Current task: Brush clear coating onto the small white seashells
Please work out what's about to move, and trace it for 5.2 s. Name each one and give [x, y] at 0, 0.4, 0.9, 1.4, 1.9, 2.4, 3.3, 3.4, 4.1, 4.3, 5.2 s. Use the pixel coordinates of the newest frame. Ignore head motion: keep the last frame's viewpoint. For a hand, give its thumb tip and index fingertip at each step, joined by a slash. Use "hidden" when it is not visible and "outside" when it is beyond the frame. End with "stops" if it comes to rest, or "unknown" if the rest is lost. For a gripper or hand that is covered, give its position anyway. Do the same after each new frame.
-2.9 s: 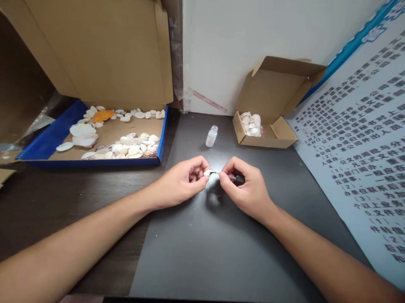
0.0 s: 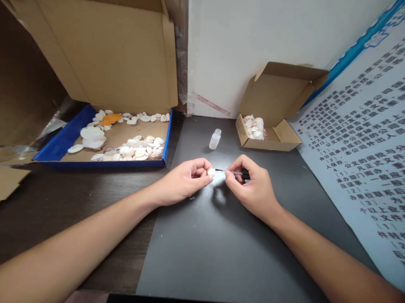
coating brush with black cap: [234, 173] [233, 178] [231, 181] [232, 177] [235, 173] [235, 179] [236, 174] [236, 176] [236, 176] [236, 173] [235, 179]
right hand: [227, 174]/[232, 177] [225, 180]/[230, 184] [223, 182]/[227, 186] [224, 178]/[229, 182] [228, 173]/[233, 177] [225, 180]/[232, 184] [227, 174]/[233, 179] [226, 177]/[233, 181] [227, 177]/[233, 182] [229, 174]/[235, 179] [227, 180]/[232, 185]

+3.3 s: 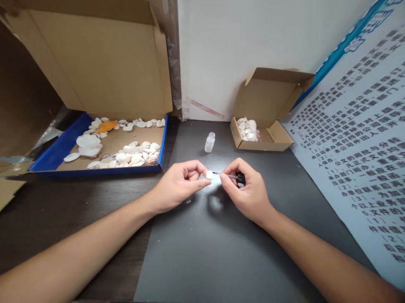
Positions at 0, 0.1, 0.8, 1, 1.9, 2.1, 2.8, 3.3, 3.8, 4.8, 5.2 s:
left hand: [212, 181]/[205, 181] [213, 181]/[205, 182] [212, 180]/[207, 181] [213, 181]/[206, 182] [209, 175]/[208, 178] [210, 173]/[206, 178] [212, 172]/[207, 177] [212, 172]/[207, 177] [212, 173]/[209, 178] [205, 176]/[206, 177] [206, 173]/[206, 175]

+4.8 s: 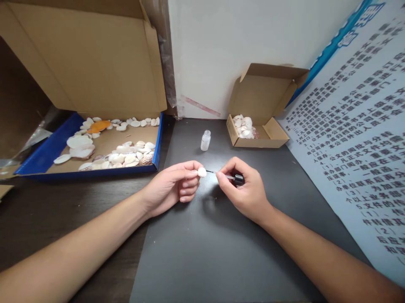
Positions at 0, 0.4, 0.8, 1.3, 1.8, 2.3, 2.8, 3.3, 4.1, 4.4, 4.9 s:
right hand: [217, 174]/[225, 182] [217, 174]/[223, 179] [214, 180]/[220, 182] [215, 179]/[218, 181] [216, 180]/[218, 182] [219, 179]/[222, 182] [215, 181]/[218, 183] stops

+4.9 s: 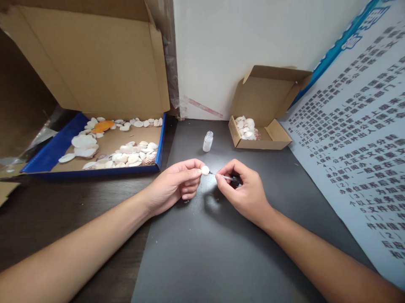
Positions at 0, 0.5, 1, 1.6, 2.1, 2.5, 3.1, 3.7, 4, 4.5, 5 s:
coating brush with black cap: [226, 178] [226, 178] [226, 176] [227, 177] [225, 178] [226, 176] [224, 178] [224, 173] [224, 176] [221, 164] [219, 167]
right hand: [218, 177]/[221, 181] [217, 178]/[220, 182] [218, 175]/[220, 177] [221, 177]/[225, 181] [217, 177]/[220, 180] [220, 176]/[222, 180] [219, 176]/[221, 178] [218, 177]/[219, 176] [218, 180]/[220, 179] [215, 166]/[217, 170] [212, 164]/[217, 172]

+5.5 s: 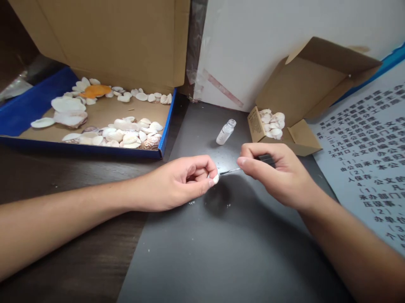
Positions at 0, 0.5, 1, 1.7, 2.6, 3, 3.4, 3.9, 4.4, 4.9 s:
small white seashell: [216, 178] [215, 180] [214, 179] [208, 170] [210, 171] [211, 169] [212, 167] [209, 167] stops
coating brush with black cap: [246, 166] [246, 172] [245, 169] [240, 169] [241, 172] [234, 177] [241, 171] [239, 171] [236, 171] [233, 175]
left hand: [221, 180]/[211, 186] [221, 181]/[211, 186] [220, 178]/[210, 185] [215, 170]/[205, 174] [217, 170]/[206, 173] [219, 169]/[207, 175] [217, 167]/[208, 172] [217, 166]/[207, 171] [216, 167]/[205, 172] [219, 167]/[204, 172]
right hand: [238, 158]/[266, 176] [235, 165]/[259, 180] [234, 167]/[258, 181] [232, 163]/[252, 179] [231, 162]/[251, 182] [226, 167]/[247, 185] [232, 162]/[253, 180] [230, 162]/[250, 182] [230, 162]/[249, 181] [228, 166]/[245, 183]

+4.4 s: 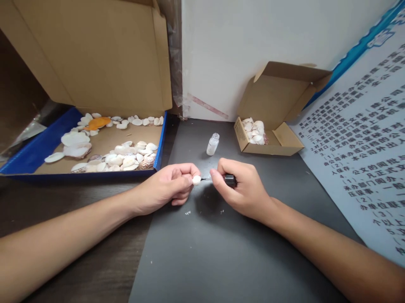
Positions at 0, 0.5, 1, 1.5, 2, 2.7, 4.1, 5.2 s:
right hand: [214, 172]/[231, 187] [215, 175]/[230, 189] [213, 177]/[227, 190] [215, 177]/[229, 190] [214, 177]/[228, 191] [214, 178]/[225, 191] [220, 182]/[227, 186] [219, 184]/[228, 192]

